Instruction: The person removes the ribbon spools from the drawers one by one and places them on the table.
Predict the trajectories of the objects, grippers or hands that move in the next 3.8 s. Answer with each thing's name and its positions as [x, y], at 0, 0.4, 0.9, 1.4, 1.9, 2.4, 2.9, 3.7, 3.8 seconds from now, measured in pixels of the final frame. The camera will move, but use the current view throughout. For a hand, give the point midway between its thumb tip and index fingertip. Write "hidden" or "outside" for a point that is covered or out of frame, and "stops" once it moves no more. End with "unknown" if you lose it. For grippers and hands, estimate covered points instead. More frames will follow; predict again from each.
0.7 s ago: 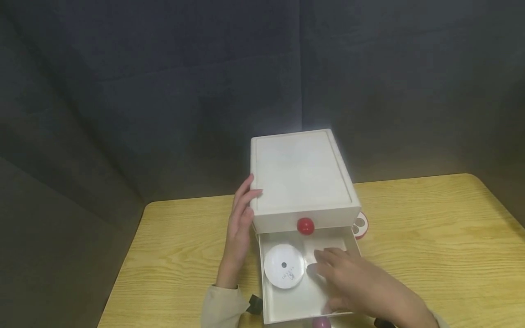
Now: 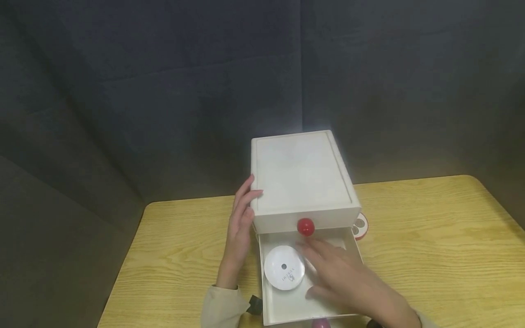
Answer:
white ribbon spool: [284, 267] [287, 271] [287, 275] [299, 281] [300, 274] [310, 268] [336, 249] [379, 226] hidden
right hand: [301, 263] [295, 276] [297, 286] [303, 286] [304, 276] [311, 275] [333, 261] [375, 238] unknown

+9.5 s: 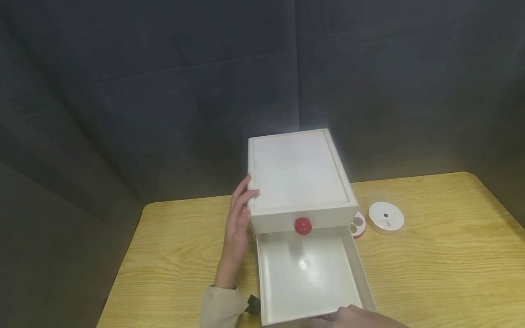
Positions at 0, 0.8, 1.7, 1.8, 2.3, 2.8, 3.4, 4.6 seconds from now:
white plastic drawer with red knob: [312, 278] [308, 262] [301, 244] [301, 242] [301, 239] stops
right hand: outside [297, 308] [298, 247] [298, 244] [300, 242] [305, 253] [299, 254] [302, 274]

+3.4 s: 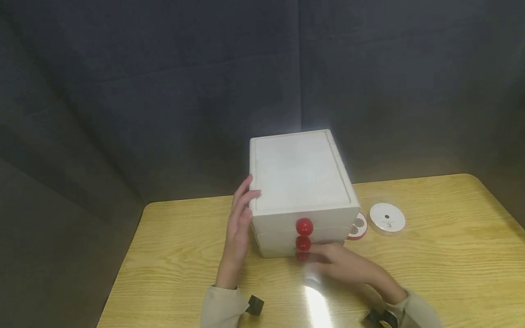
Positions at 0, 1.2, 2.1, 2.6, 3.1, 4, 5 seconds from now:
white plastic drawer with red knob: [301, 252] [302, 259] [305, 267] [307, 273] [308, 276] [309, 282] [309, 282]
purple and green ribbon spools: hidden [306, 263] [306, 263] [306, 263] [306, 263] [306, 263] [308, 288]
right hand: [300, 254] [303, 275] [306, 297] [312, 311] unknown

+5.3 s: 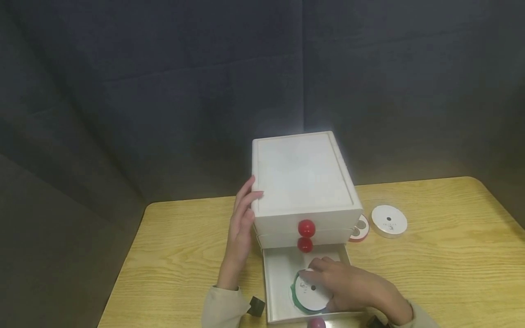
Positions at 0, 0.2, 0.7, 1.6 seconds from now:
purple and green ribbon spools: [312, 291] [310, 290] [312, 283] [350, 265]
right hand: [309, 290] [307, 290] [313, 281] [347, 263]

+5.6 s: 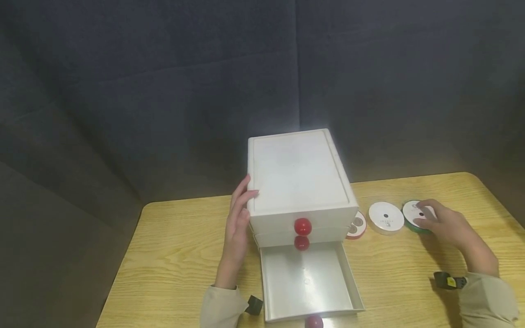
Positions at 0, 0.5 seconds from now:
right hand: [410, 209] [417, 187]

